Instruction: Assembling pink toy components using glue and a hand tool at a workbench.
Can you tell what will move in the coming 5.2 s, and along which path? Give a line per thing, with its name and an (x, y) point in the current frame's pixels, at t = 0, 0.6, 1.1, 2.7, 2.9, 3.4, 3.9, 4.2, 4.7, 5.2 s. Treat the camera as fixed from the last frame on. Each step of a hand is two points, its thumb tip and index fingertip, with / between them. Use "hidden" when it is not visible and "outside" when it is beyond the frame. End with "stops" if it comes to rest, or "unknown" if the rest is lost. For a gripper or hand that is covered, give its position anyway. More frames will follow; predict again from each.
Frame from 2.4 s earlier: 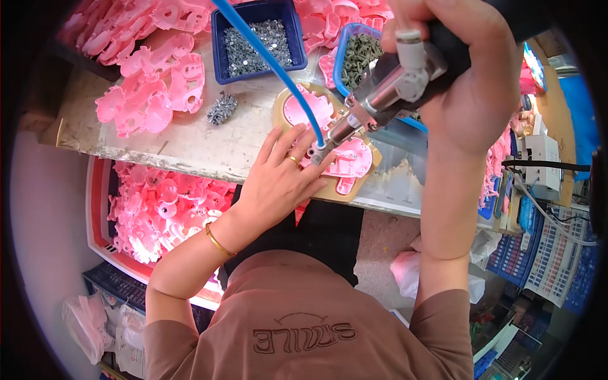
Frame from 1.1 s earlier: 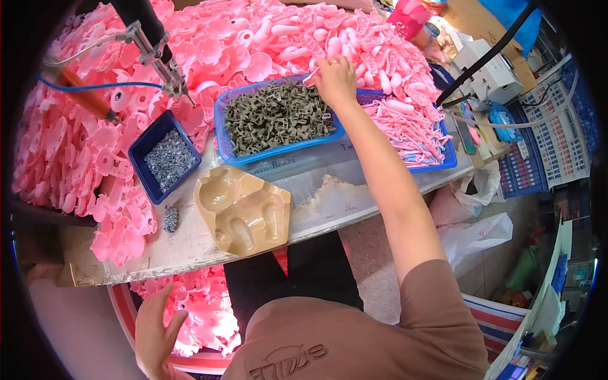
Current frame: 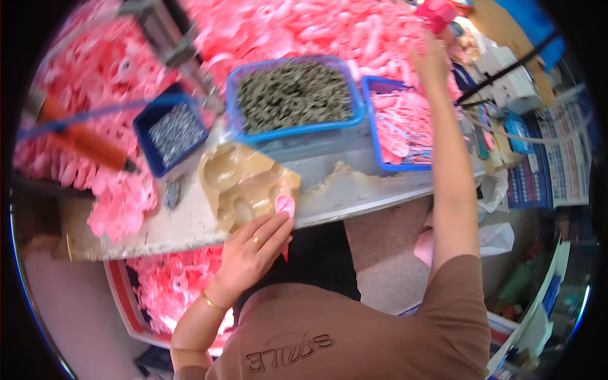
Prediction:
pink toy body shell: (120, 211) (120, 211) (113, 216) (250, 186) (252, 186) (247, 181) stops
pink toy leg piece: (284, 205) (239, 208) (249, 224) stops
pink toy leg piece: hidden (280, 203) (289, 197) (279, 216) stops
small dark grey plastic clip: hidden hidden hidden hidden hidden hidden (266, 168) (257, 183) (266, 189) (278, 188)
left hand: (285, 237)/(290, 219) (259, 231)/(258, 216) (152, 220)/(140, 208) (264, 212)/(248, 174) (265, 210)/(248, 173) (265, 212)/(250, 176) (263, 180)/(261, 164) (246, 182)/(253, 176) (257, 187)/(260, 183) (266, 179)/(273, 179)
right hand: (412, 43)/(424, 32) (277, 201)/(276, 184) (286, 192)/(291, 176) (291, 203)/(282, 177) (291, 201)/(283, 176) (292, 91)/(296, 85) (273, 170)/(278, 162) (335, 155)/(334, 148) (401, 127)/(405, 124) (348, 161)/(342, 158)

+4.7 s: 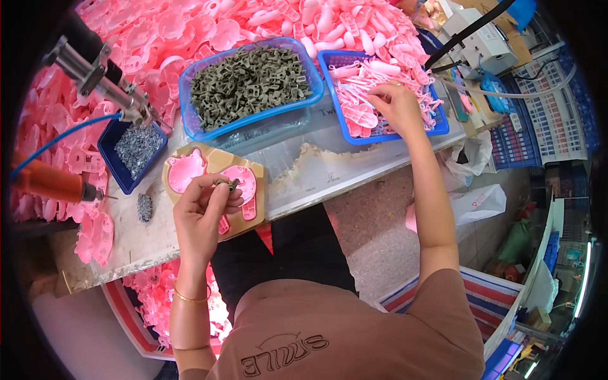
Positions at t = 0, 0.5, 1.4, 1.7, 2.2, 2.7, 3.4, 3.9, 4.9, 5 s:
small dark grey plastic clip: (231, 185) (243, 182) (238, 195) (231, 207) (217, 202) (220, 203) (212, 198) (214, 196) hidden hidden
thin pink rod with ring end: hidden (302, 140) (257, 187) (247, 201) (232, 194) (235, 196) (226, 196) (230, 194) (238, 189) (236, 190)
left hand: (221, 185)/(225, 179) (228, 175)/(238, 174) (231, 185)/(240, 190) (223, 194)/(234, 199) (211, 195)/(220, 199) (208, 193)/(219, 201) (178, 202)/(179, 193) (224, 223)/(213, 207) stops
right hand: (370, 99)/(374, 95) (311, 142)/(306, 139) (261, 191)/(262, 185) (252, 204)/(242, 193) (232, 199)/(231, 193) (236, 201)/(230, 190) (226, 200)/(226, 189) (228, 191)/(220, 187) (244, 186)/(244, 180) (245, 187)/(245, 180)

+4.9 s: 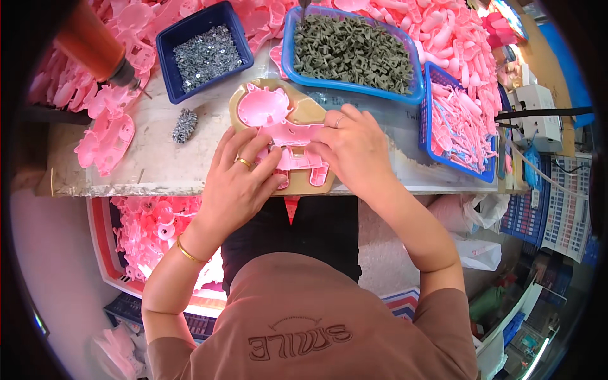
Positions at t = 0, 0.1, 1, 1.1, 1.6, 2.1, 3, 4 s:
black and silver pneumatic screwdriver: (305, 2) (305, 2) (305, 2) (305, 2) (305, 2) hidden hidden outside
orange electric screwdriver: (93, 46) (93, 46) outside outside outside (335, 12) (382, 46) (174, 6)
left hand: (279, 177)/(276, 152) (278, 178)/(277, 153) (225, 73)/(221, 66) (224, 71)/(219, 65) (246, 90)/(236, 84) (296, 131)/(283, 122) (313, 162)/(304, 143) (294, 181)/(295, 151)
right hand: (315, 148)/(318, 142) (316, 150)/(319, 142) (131, 16)/outside (156, 5)/outside outside (226, 27)/(236, 15) (317, 72)/(316, 57) unknown

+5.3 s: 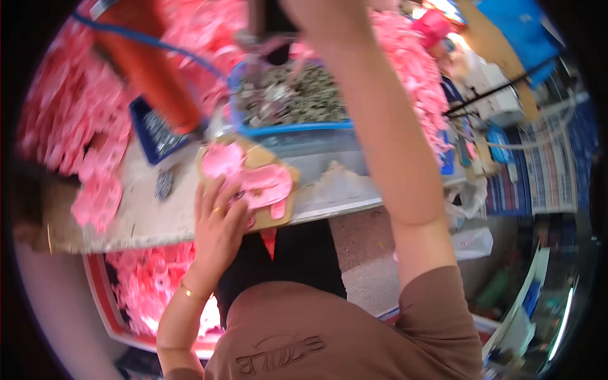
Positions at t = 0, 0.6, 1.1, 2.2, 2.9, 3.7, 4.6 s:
black and silver pneumatic screwdriver: (275, 43) outside stops
pink toy body shell: (97, 201) (97, 201) (97, 201) (97, 201) (97, 201) (97, 201) (242, 191)
pink toy leg piece: hidden hidden (310, 161) (248, 206) (274, 193) (280, 202) (280, 202)
pink toy leg piece: hidden hidden hidden hidden (336, 78) (243, 207) hidden
left hand: (248, 214)/(243, 203) (156, 287)/(146, 264) (292, 190)/(301, 150) (249, 228)/(250, 210) (277, 221)/(286, 197) (177, 235)/(174, 225) (235, 232)/(239, 216)

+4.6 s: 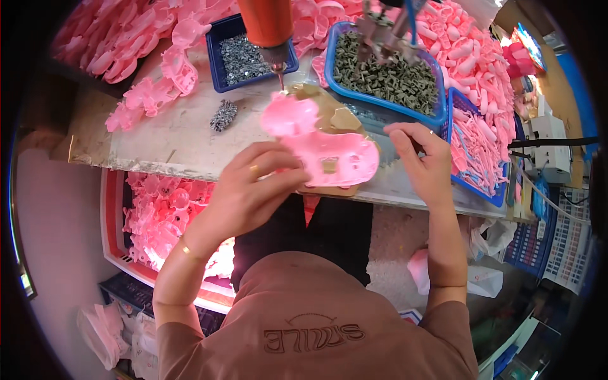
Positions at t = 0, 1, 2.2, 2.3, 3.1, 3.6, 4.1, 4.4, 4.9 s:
pink toy body shell: (318, 147) (325, 140) (322, 135) stops
small dark grey plastic clip: hidden hidden (332, 135) (330, 135) (343, 146) (344, 148) (348, 151) (340, 157) (317, 145)
thin pink rod with ring end: hidden hidden hidden hidden (432, 133) (369, 147) (371, 152) (356, 159) (325, 150)
left hand: (288, 189)/(302, 174) (321, 169)/(327, 134) (322, 122)/(332, 123) (318, 121)/(329, 124) (338, 135)/(343, 132) (342, 135)/(348, 137) (342, 134)/(348, 137) (338, 141)/(342, 141) (276, 120)/(280, 113)
right hand: (393, 134)/(389, 128) (369, 158)/(369, 144) (436, 145)/(432, 140) (452, 144)/(451, 139) (443, 139)/(439, 135) (379, 147)/(370, 144) (382, 150)/(374, 146) (357, 165)/(351, 150) (325, 155)/(328, 145)

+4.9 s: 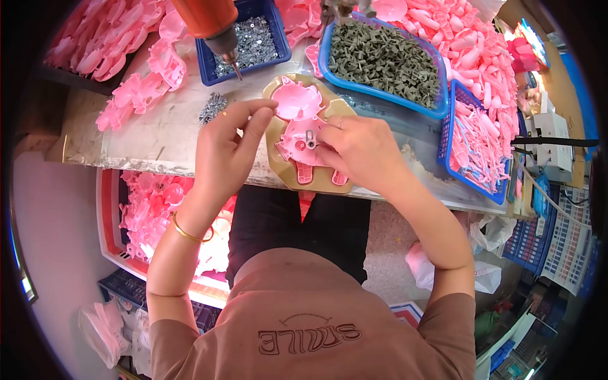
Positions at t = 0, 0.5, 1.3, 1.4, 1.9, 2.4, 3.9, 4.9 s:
orange electric screwdriver: (207, 17) (207, 17) (207, 17) (207, 17) (207, 17) hidden (355, 13) (413, 66)
small dark grey plastic clip: (311, 140) (300, 139) (299, 144) (300, 144) (300, 143) (308, 143) hidden hidden
left hand: (266, 115)/(270, 106) (281, 139)/(285, 128) (300, 171)/(302, 151) (300, 171)/(302, 151) (302, 170)/(302, 149) (298, 150)/(305, 129) (315, 130)/(307, 123) (329, 167)/(331, 147)
right hand: (319, 150)/(322, 139) (310, 151)/(319, 141) (338, 152)/(345, 144) (338, 153)/(346, 146) (340, 148)/(349, 148) unknown

